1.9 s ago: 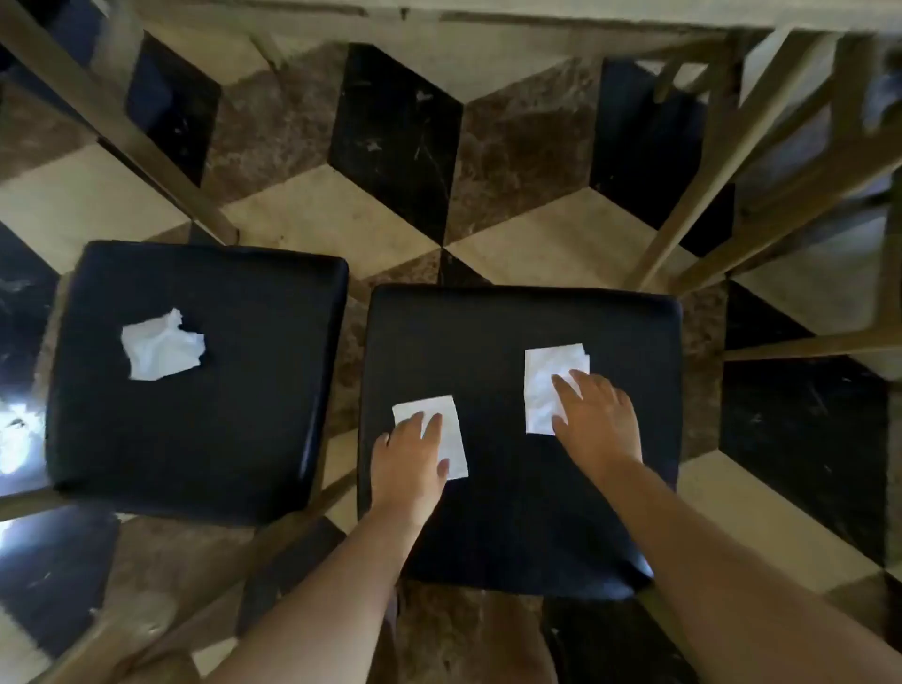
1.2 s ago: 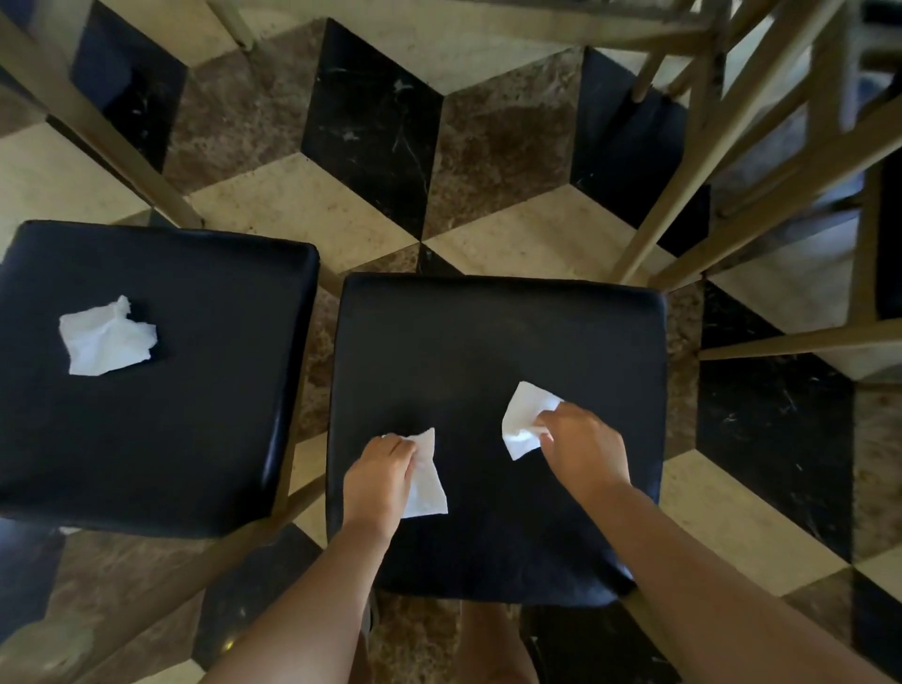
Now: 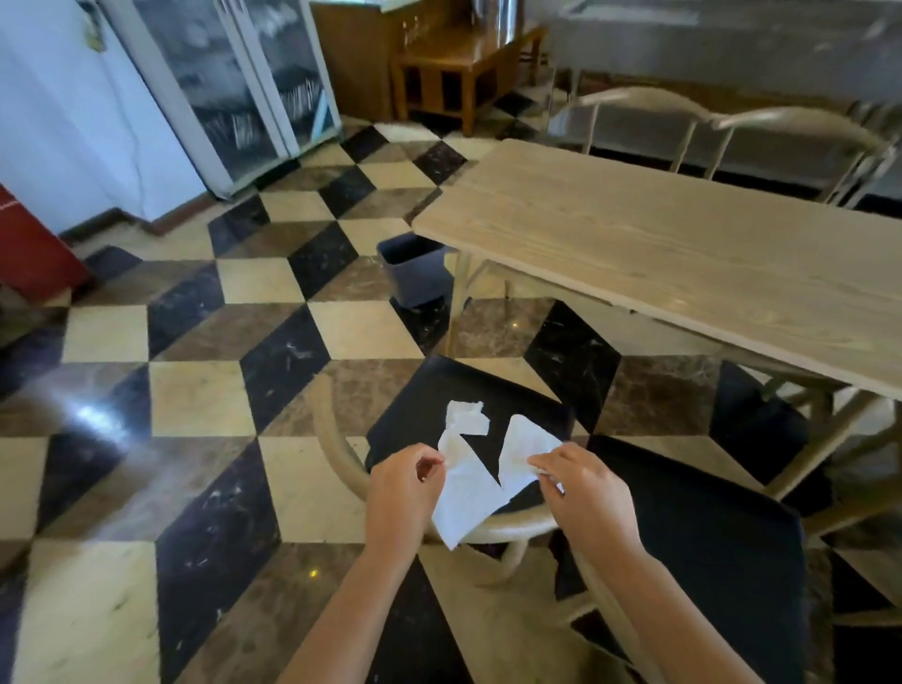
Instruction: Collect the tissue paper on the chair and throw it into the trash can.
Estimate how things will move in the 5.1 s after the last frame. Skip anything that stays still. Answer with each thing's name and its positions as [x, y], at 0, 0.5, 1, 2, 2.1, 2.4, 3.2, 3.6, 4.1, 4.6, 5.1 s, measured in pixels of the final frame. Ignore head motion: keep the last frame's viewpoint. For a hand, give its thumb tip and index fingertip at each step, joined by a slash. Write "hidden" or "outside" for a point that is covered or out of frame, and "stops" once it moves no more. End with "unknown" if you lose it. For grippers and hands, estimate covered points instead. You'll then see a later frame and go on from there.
flat white tissue: [464, 492] [350, 447] [348, 336] [392, 350] [383, 357] [369, 374] [331, 333] [254, 302] [244, 268] [312, 205] [344, 194]
folded white tissue: [526, 453] [378, 404] [352, 313] hidden hidden hidden hidden hidden hidden hidden hidden
crumpled white tissue: [467, 417] [467, 417] [467, 417] [467, 417] [461, 416] [472, 435] [408, 356] [317, 296] [287, 262] [345, 211] [375, 201]
left hand: [445, 461]/[442, 456] [327, 416]/[327, 413] [329, 306]/[338, 307] [381, 332]/[381, 327] [373, 340]/[374, 336] [360, 355]/[360, 351] [313, 312]/[312, 309] [223, 281]/[227, 279] [213, 247]/[216, 245] [291, 181]/[292, 179] [330, 165]/[332, 165]
right hand: [541, 470]/[528, 453] [391, 434]/[378, 418] [366, 335]/[346, 316] [434, 381]/[445, 369] [450, 403]/[458, 391] [459, 427]/[463, 417] [400, 336]/[396, 337] [293, 276]/[292, 273] [259, 239]/[260, 237] [331, 184]/[332, 184] [365, 173]/[365, 174]

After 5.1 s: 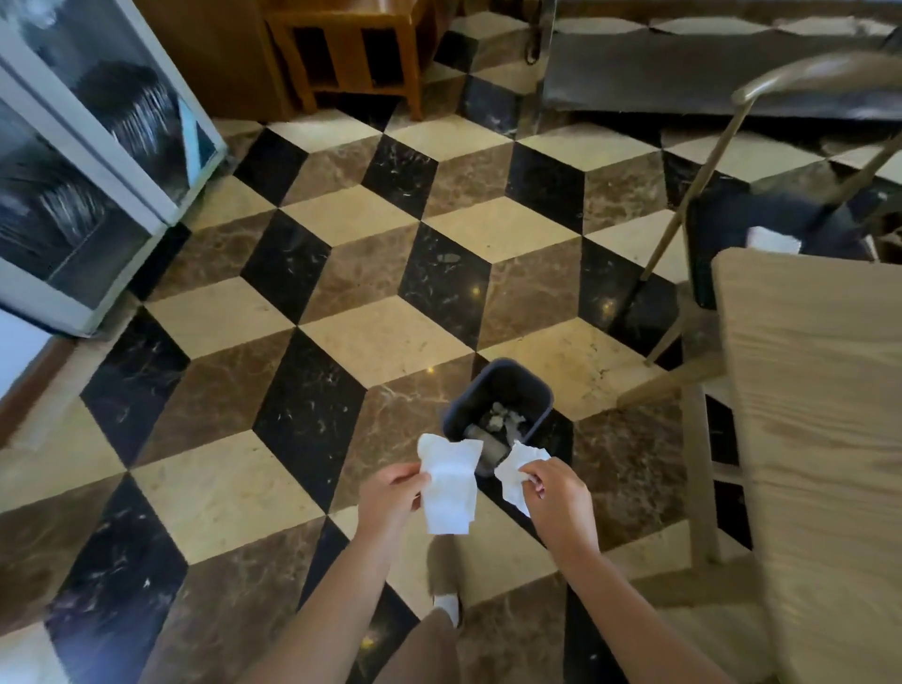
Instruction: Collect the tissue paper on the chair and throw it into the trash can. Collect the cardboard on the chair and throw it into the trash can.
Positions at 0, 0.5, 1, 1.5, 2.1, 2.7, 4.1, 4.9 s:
flat white tissue: [450, 484] [467, 423] [489, 446] [489, 446] hidden hidden hidden hidden
crumpled white tissue: [519, 474] [500, 411] [507, 413] hidden hidden hidden hidden hidden
left hand: [427, 473]/[424, 465] [458, 399]/[461, 394] [474, 414]/[473, 410] [470, 351]/[469, 345] [382, 248]/[373, 233] [346, 113]/[347, 100] outside outside
right hand: [529, 477]/[519, 468] [505, 411]/[500, 411] [510, 416]/[509, 408] [505, 361]/[507, 350] [417, 239]/[423, 226] [378, 121]/[392, 112] outside outside

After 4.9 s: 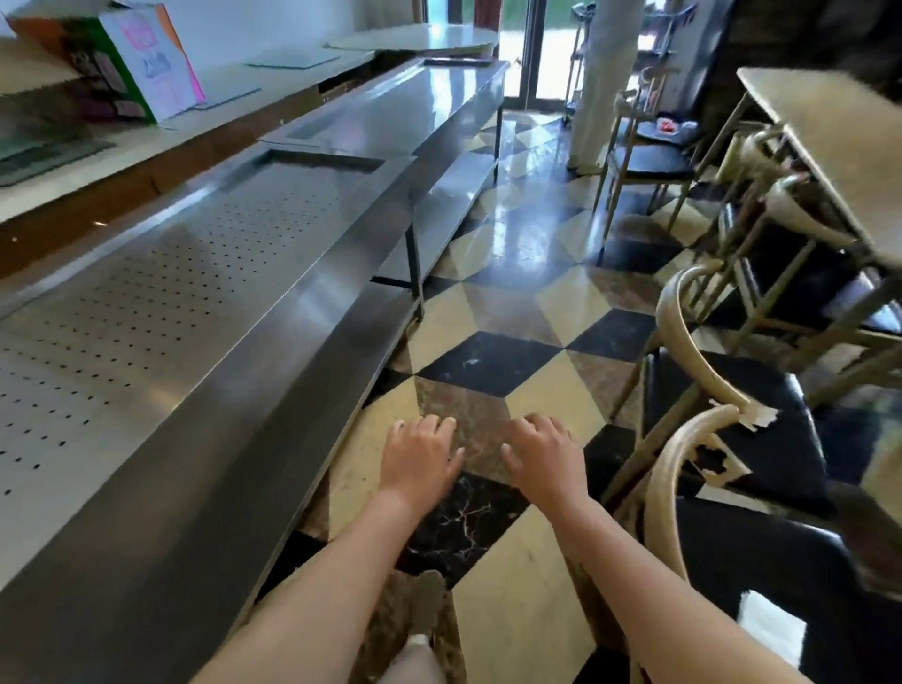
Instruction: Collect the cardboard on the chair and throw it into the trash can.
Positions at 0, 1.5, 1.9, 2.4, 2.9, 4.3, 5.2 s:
brown cardboard piece with tabs: [754, 413] [754, 413] [754, 413] [754, 413] [754, 413] [820, 326] [866, 373]
brown cardboard piece with a hole: [716, 460] [716, 460] [716, 460] [716, 460] [716, 460] [822, 297] [838, 372]
left hand: [464, 445]/[452, 416] [686, 241]/[692, 237] [728, 263]/[742, 263] [765, 329]/[776, 333] [745, 394]/[762, 392] [812, 320]/[809, 317] [852, 368]/[866, 365]
right hand: [502, 441]/[506, 428] [695, 259]/[710, 260] [737, 299]/[756, 306] [774, 379]/[792, 393] [744, 457]/[758, 479] [847, 309]/[857, 304] [884, 391]/[895, 388]

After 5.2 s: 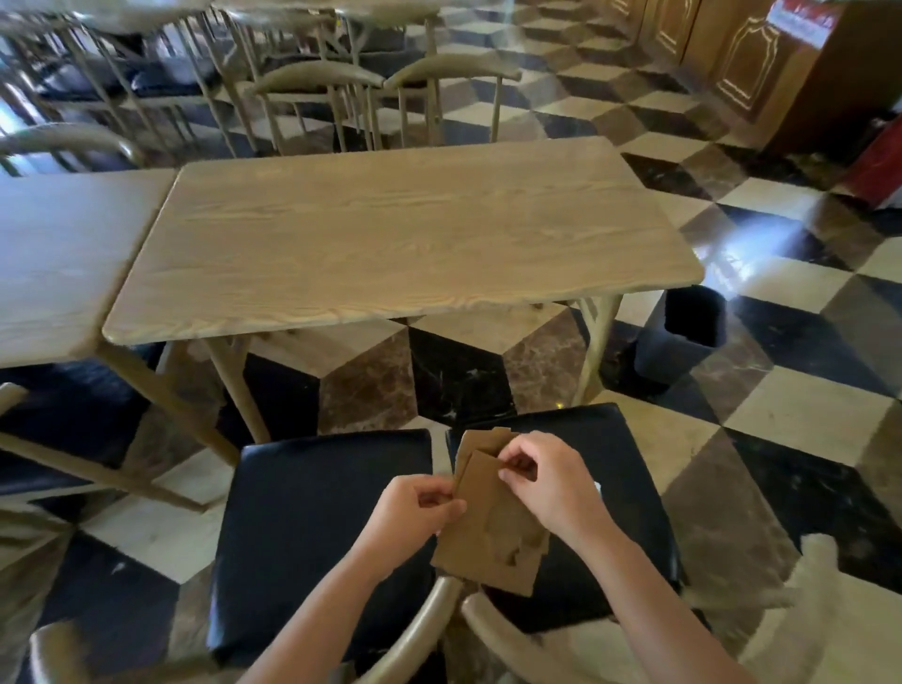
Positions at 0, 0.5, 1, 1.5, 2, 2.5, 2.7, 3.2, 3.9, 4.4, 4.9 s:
brown cardboard piece with tabs: [476, 487] [542, 459] [512, 474] [514, 476] [573, 487] [844, 565] outside outside outside outside [788, 240]
brown cardboard piece with a hole: [495, 525] [551, 483] [520, 497] [522, 501] [584, 517] [881, 611] outside outside outside outside [804, 242]
square white tissue: [570, 495] [570, 495] [570, 495] [561, 493] [651, 488] outside outside outside outside outside [838, 247]
left hand: [467, 499]/[478, 493] [518, 475]/[526, 470] [495, 489]/[498, 482] [497, 493]/[500, 487] [553, 502]/[555, 496] [820, 569]/[826, 566] outside outside outside outside [790, 238]/[779, 243]
right hand: [496, 470]/[494, 460] [580, 451]/[581, 433] [572, 500]/[571, 479] [577, 509]/[570, 501] [671, 504]/[663, 497] outside outside outside outside outside [839, 241]/[835, 244]

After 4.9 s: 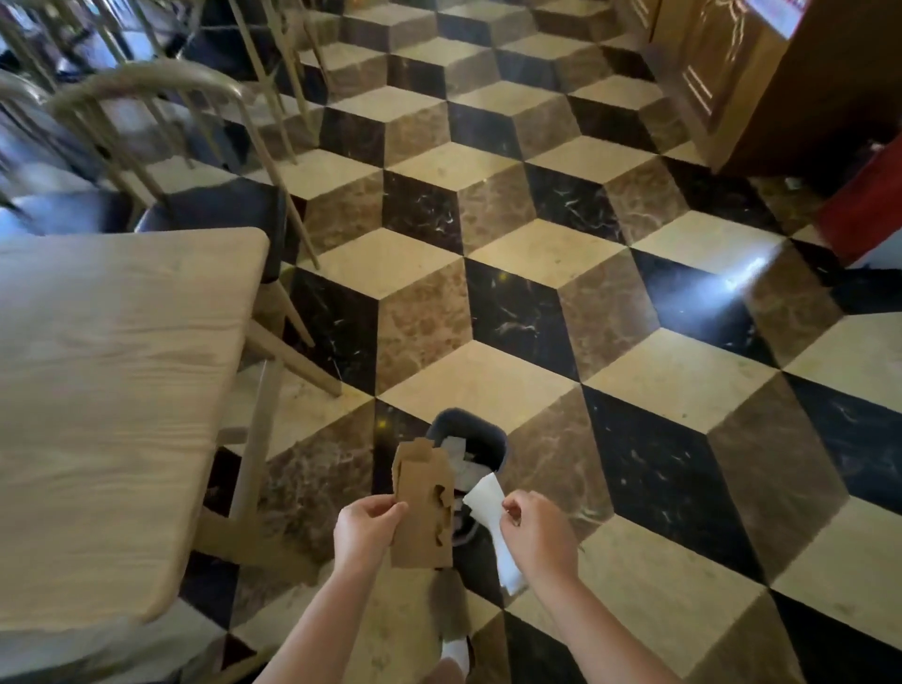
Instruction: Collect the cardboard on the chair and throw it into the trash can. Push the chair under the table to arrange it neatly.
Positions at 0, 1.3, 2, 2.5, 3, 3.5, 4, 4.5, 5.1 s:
left hand: [403, 501]/[400, 496] [405, 462]/[392, 447] outside outside unknown
right hand: [505, 507]/[502, 508] [429, 446]/[427, 436] outside/[227, 676] outside unknown

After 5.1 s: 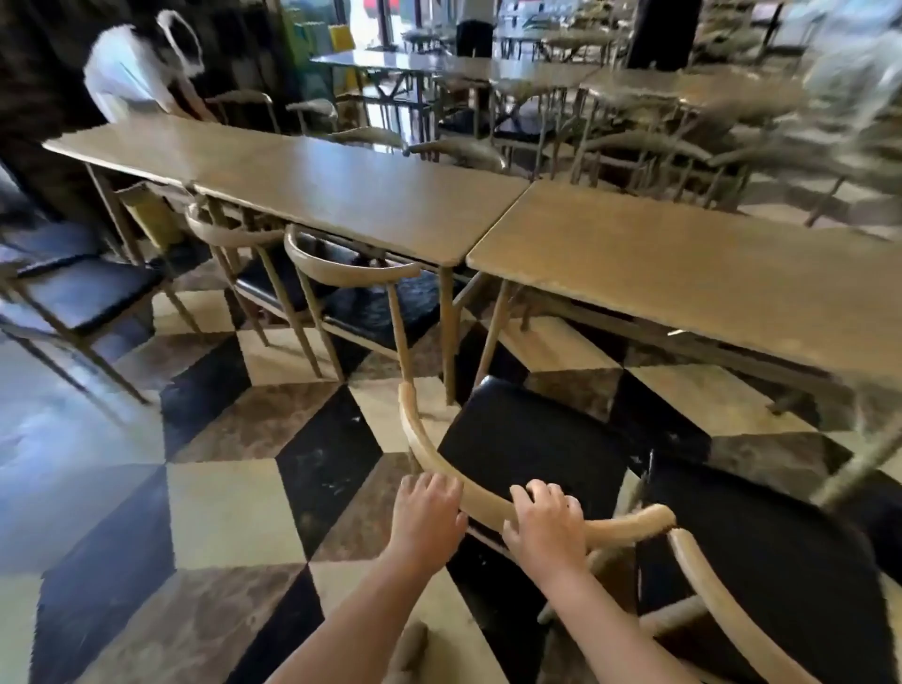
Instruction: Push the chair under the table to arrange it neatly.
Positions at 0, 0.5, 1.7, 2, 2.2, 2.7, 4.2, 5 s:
wooden chair with black seat: [533, 454] [526, 471] [544, 427] [551, 408] [554, 397] [555, 384] [548, 359] [548, 359]
left hand: [467, 506]/[460, 477] [449, 477]/[458, 456] [503, 407]/[509, 395] [519, 376]/[523, 366] [525, 360]/[528, 351] [535, 325]/[535, 319] [696, 537]/[692, 503] outside
right hand: [503, 516]/[510, 488] [491, 509]/[504, 477] [536, 436]/[550, 424] [554, 396]/[567, 387] [557, 391]/[571, 376] [567, 342]/[578, 334] [765, 559]/[779, 544] outside

